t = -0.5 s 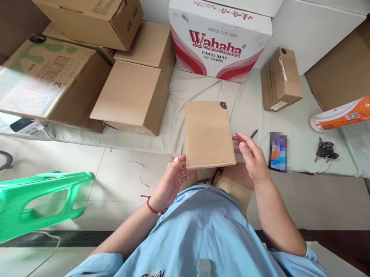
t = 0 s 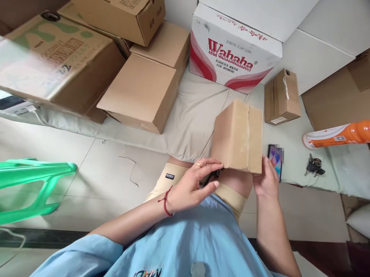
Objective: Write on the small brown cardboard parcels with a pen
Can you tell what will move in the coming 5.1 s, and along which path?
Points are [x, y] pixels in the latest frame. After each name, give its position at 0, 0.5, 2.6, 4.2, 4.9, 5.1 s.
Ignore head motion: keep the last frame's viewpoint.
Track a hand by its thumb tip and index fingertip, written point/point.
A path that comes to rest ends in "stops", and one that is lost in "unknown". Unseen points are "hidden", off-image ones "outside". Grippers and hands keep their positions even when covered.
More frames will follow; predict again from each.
small wide brown cardboard parcel: [238, 138] [236, 138] [213, 142] [222, 174] [210, 167] [214, 166]
right hand: [263, 157]/[255, 152] [235, 173]/[237, 162] unknown

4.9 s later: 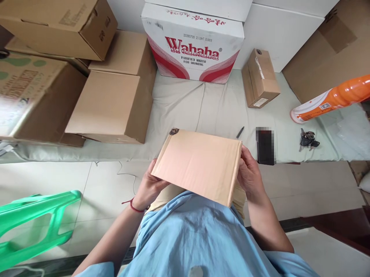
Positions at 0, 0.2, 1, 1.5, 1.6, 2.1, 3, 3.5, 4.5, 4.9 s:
small wide brown cardboard parcel: [198, 165] [202, 163] [217, 148] [217, 148] [217, 148] [217, 146] [216, 147] stops
pen with black grip: [240, 133] [240, 133] hidden hidden hidden [298, 88] [189, 140] [183, 132] [217, 104] [212, 108]
left hand: [175, 179]/[166, 166] [178, 177]/[168, 165] [181, 170]/[181, 156] [210, 181]/[211, 166] [213, 177]/[218, 163] [215, 170]/[221, 158] [222, 165]/[223, 149] stops
right hand: [237, 157]/[234, 144] [244, 154]/[237, 142] [252, 129]/[241, 128] [244, 137]/[242, 137] [245, 137]/[243, 138] [269, 87]/[270, 96] [196, 117]/[196, 117] [192, 139]/[201, 140] [204, 98]/[209, 112] [199, 109]/[203, 118]

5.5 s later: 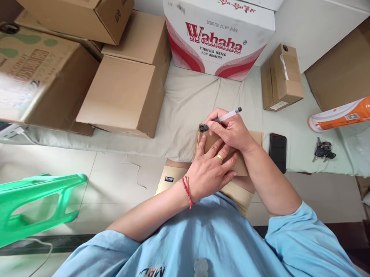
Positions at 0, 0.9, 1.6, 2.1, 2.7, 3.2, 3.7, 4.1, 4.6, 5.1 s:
pen with black grip: [224, 118] [227, 115] [229, 113] [226, 115] [227, 114] [223, 119] [224, 118] [226, 118] [225, 119] [253, 107]
right hand: [208, 123]/[209, 127] [215, 121]/[218, 127] [214, 115]/[216, 121] [212, 118]/[213, 122] [214, 118]/[216, 123] [208, 122]/[209, 125] [208, 122]/[209, 125] [208, 123]/[211, 127] [209, 124]/[211, 128] [239, 103]/[237, 107]

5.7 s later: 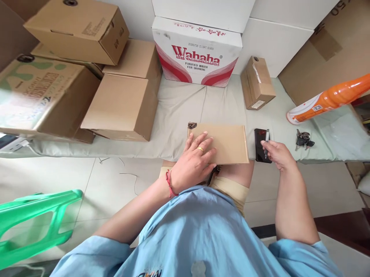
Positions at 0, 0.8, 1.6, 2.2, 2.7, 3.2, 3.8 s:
black smartphone: [262, 145] [262, 143] [234, 144] [202, 147] [201, 149] [273, 145] [265, 141]
left hand: [213, 163]/[215, 152] [203, 163]/[208, 153] [202, 165]/[207, 152] [196, 165]/[194, 151] [198, 166]/[195, 151] [182, 158]/[180, 155] [181, 143]/[187, 142]
right hand: [258, 141]/[266, 149] [252, 151]/[269, 148] [221, 162]/[240, 143] [192, 165]/[215, 141] [192, 167]/[215, 144] [260, 150]/[280, 148] [257, 141]/[257, 137]

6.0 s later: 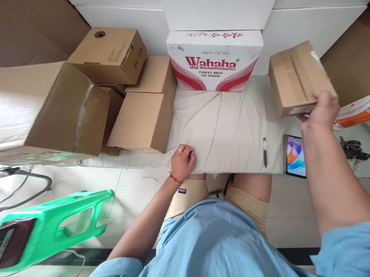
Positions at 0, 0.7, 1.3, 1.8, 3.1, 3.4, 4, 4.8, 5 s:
narrow brown parcel with white label: [301, 79] [200, 122] [201, 117] [209, 119] [219, 122] [218, 131] [226, 121] [224, 132] [216, 136]
left hand: [193, 152]/[194, 153] [173, 130]/[174, 126] [181, 118]/[176, 115] [171, 106]/[177, 104] [179, 133]/[181, 133] [179, 129]/[182, 136] [183, 137]/[182, 128] [172, 143]/[181, 135] [160, 142]/[177, 139]
right hand: [310, 94]/[314, 87] [235, 125]/[229, 127] [230, 129]/[232, 123] [244, 122]/[239, 123] [260, 123]/[250, 121] [244, 135]/[239, 131] [268, 119]/[251, 116] [263, 126]/[257, 122] [262, 136]/[254, 126]

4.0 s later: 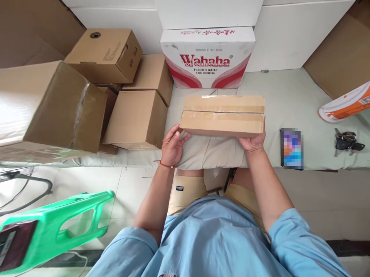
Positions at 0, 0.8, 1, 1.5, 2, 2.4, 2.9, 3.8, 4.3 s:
narrow brown parcel with white label: [223, 116] [220, 126] [212, 130] [213, 143] [227, 148] [207, 166] [214, 168] stops
pen with black grip: [261, 145] [261, 145] [261, 145] [261, 145] [261, 145] [261, 145] [261, 145] [277, 131] [227, 122]
left hand: [180, 133]/[178, 124] [168, 138]/[178, 131] [157, 137]/[174, 135] [172, 144]/[173, 140] [187, 155]/[178, 139] [169, 167]/[161, 132] [217, 161]/[200, 133] [218, 154]/[218, 140] [217, 154]/[212, 132]
right hand: [263, 113]/[247, 110] [258, 119]/[253, 116] [256, 127]/[249, 119] [257, 147]/[252, 140] [286, 167]/[278, 142] [251, 178]/[236, 173] [218, 193]/[213, 189] [264, 129]/[278, 133] [214, 116]/[214, 117]

